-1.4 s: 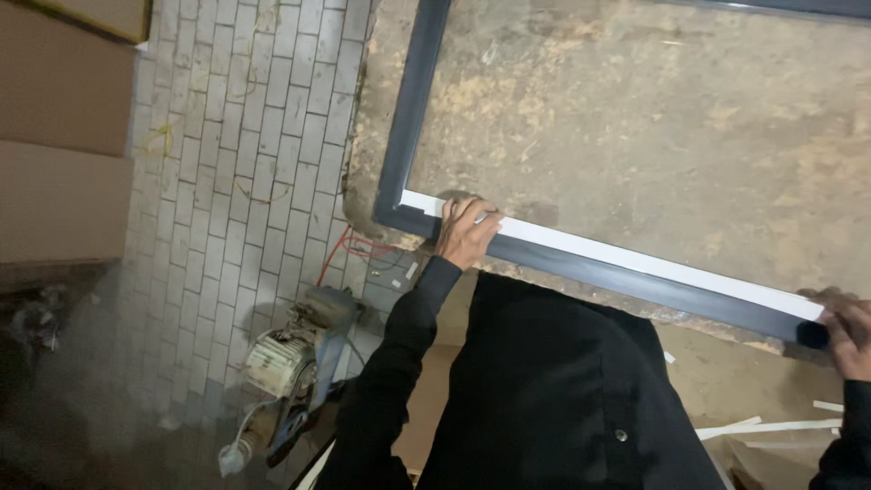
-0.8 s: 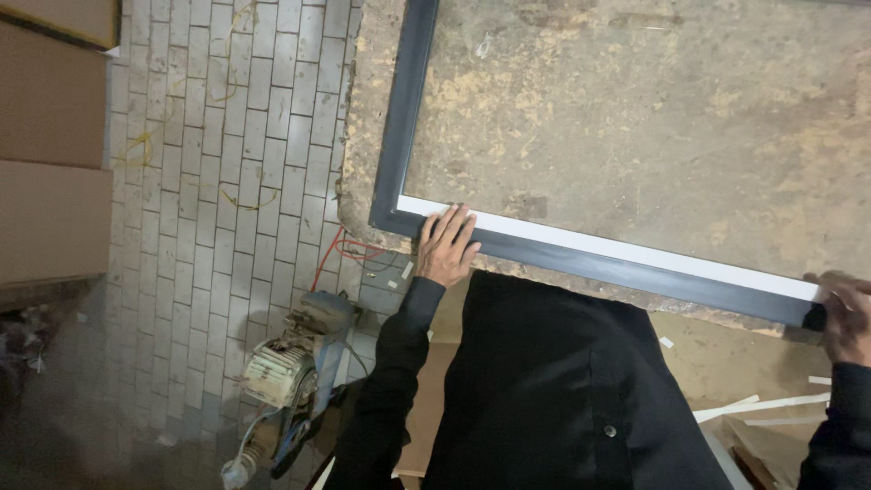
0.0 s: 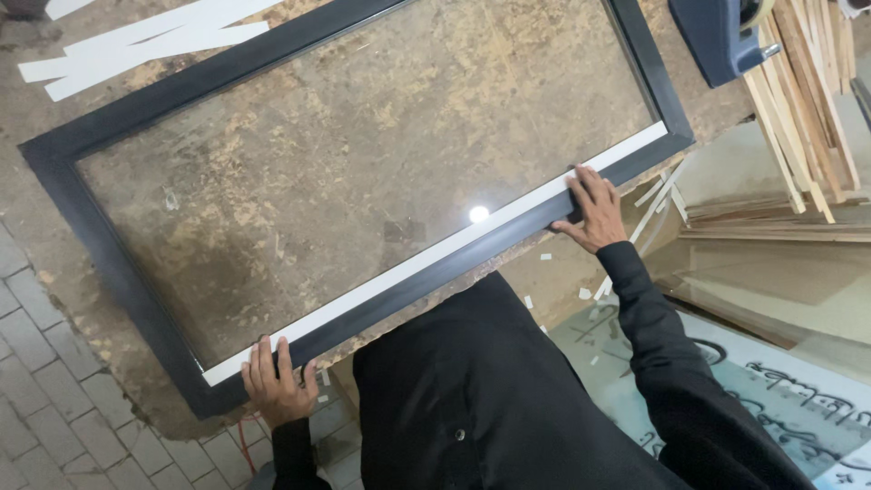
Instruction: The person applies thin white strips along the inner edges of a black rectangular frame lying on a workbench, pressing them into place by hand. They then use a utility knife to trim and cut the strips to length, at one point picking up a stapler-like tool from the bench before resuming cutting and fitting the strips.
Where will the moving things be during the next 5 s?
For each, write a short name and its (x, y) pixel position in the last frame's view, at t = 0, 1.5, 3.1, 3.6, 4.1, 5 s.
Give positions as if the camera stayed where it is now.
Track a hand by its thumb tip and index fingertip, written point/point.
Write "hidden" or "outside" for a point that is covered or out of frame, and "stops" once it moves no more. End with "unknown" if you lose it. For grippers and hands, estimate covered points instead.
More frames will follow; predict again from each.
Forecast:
long white strip: hidden hidden outside outside (452, 81) (343, 78)
right hand: (553, 221)/(574, 171) (613, 147)/(658, 119) outside outside (453, 92)/(450, 74) (505, 24)/outside

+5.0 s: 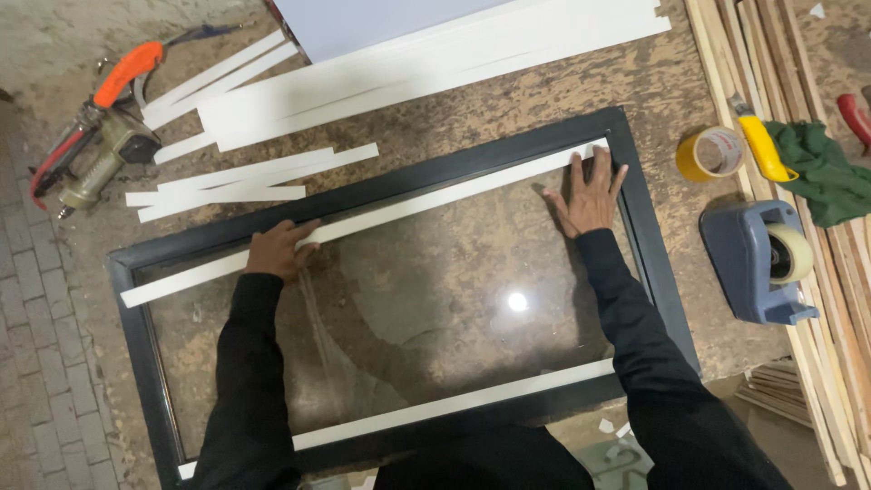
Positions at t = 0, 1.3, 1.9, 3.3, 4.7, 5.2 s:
long white strip: (374, 218) (408, 198) (399, 194) (399, 194) hidden hidden
long white strip: hidden (452, 60) (434, 44) (379, 210) (359, 207) (362, 207)
left hand: (317, 241)/(316, 216) (367, 242)/(344, 218) (374, 262)/(350, 239) (255, 242)/(247, 214) (237, 266)/(208, 251) (232, 262)/(200, 247)
right hand: (542, 187)/(577, 148) (434, 87)/(429, 42) (403, 51)/(402, 51) (482, 200)/(469, 170) (486, 165)/(475, 149) (492, 171)/(491, 154)

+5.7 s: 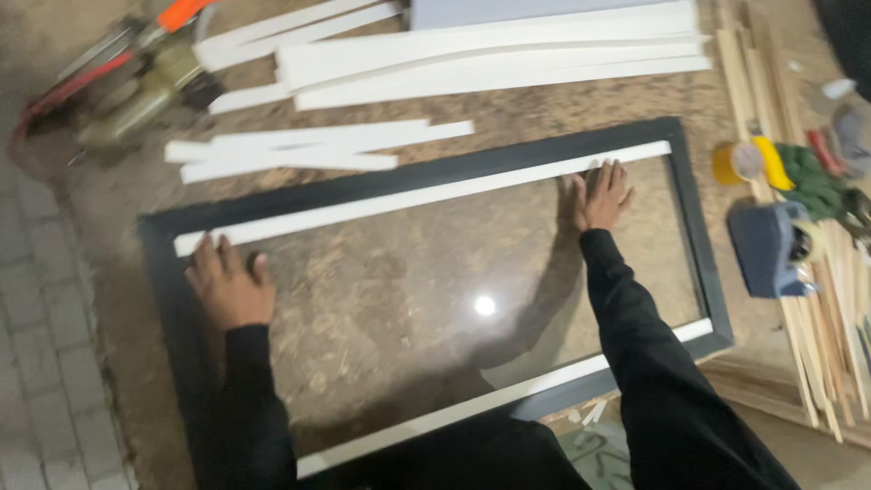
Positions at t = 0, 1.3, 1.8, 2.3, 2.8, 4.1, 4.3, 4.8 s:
long white strip: (442, 191) (441, 198) (441, 199) (460, 197) (457, 192) (442, 193) (442, 191) (443, 179)
left hand: (260, 256)/(222, 237) (247, 261)/(209, 242) (246, 258)/(202, 239) (261, 255)/(230, 234) (260, 256)/(230, 233) (249, 251)/(213, 231) (250, 250)/(212, 231) (277, 284)/(234, 265)
right hand: (571, 167)/(609, 146) (612, 154)/(650, 138) (606, 163)/(640, 146) unknown

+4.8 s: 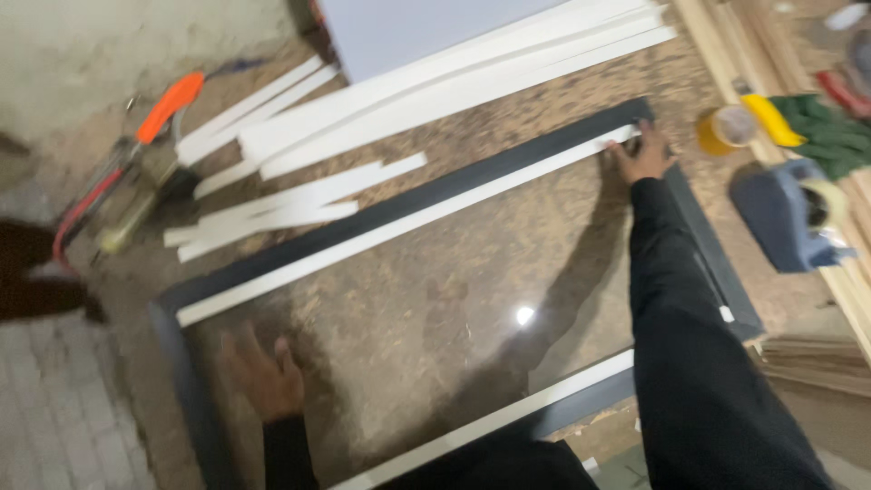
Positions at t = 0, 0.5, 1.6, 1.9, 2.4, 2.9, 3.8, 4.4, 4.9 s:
yellow utility knife: (769, 118) (778, 108) (741, 271) (645, 315) (612, 336) (629, 334) (516, 421) (486, 444) (472, 438)
short wooden stick: hidden hidden hidden hidden hidden hidden (514, 286) (493, 336) (489, 320)
right hand: (598, 133)/(640, 105) (738, 110)/(765, 88) (695, 305)/(692, 278) (864, 244)/outside outside unknown

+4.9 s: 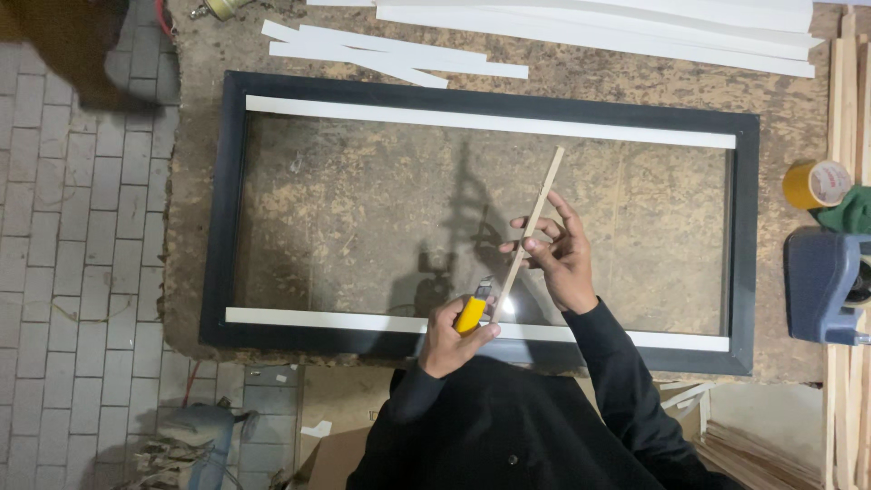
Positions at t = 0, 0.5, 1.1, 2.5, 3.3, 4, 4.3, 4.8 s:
yellow utility knife: (472, 313) (487, 297) (444, 271) (474, 249) (444, 243) (508, 307) (544, 340) (672, 388)
short wooden stick: (528, 234) (517, 220) (440, 192) (480, 180) (476, 186) stops
left hand: (495, 326)/(489, 305) (495, 309)/(487, 273) (452, 277)/(437, 250) (473, 271)/(464, 242) (461, 245)/(439, 228) (507, 288)/(522, 288) (545, 320)/(557, 321) (685, 381)/(687, 373)
right hand: (527, 242)/(550, 191) (511, 230)/(535, 186) (477, 170)/(483, 139) (476, 203)/(487, 143) (471, 196)/(486, 133) (519, 274)/(515, 233) (562, 306)/(553, 270) (700, 362)/(709, 321)

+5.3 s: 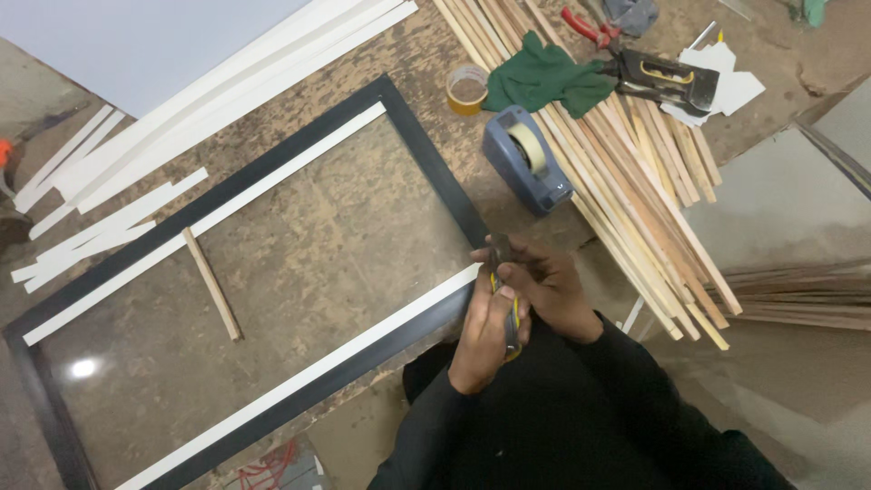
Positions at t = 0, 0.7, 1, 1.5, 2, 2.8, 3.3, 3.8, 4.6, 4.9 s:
yellow utility knife: (506, 306) (513, 267) (512, 269) (576, 247) (666, 370) (675, 383) (604, 459) (603, 472) outside outside
red-handled pliers: (592, 29) (592, 29) (592, 29) (592, 29) (594, 31) (627, 302) (610, 396) (593, 413) (585, 415) (576, 416)
left hand: (506, 288)/(513, 258) (517, 258)/(523, 237) (515, 257)/(523, 242) (585, 249)/(584, 225) (602, 38)/(606, 15) (618, 318)/(623, 304) (610, 408)/(619, 382) (597, 399)/(596, 382) (545, 425)/(594, 430) (523, 414)/(585, 418)
right hand: (503, 269)/(491, 242) (512, 237)/(496, 213) (507, 235)/(492, 212) (596, 222)/(573, 215) (695, 335)/(675, 330) (705, 354)/(679, 328) (616, 414)/(599, 399) (620, 424)/(599, 411) (635, 461)/(619, 439) (648, 467)/(642, 440)

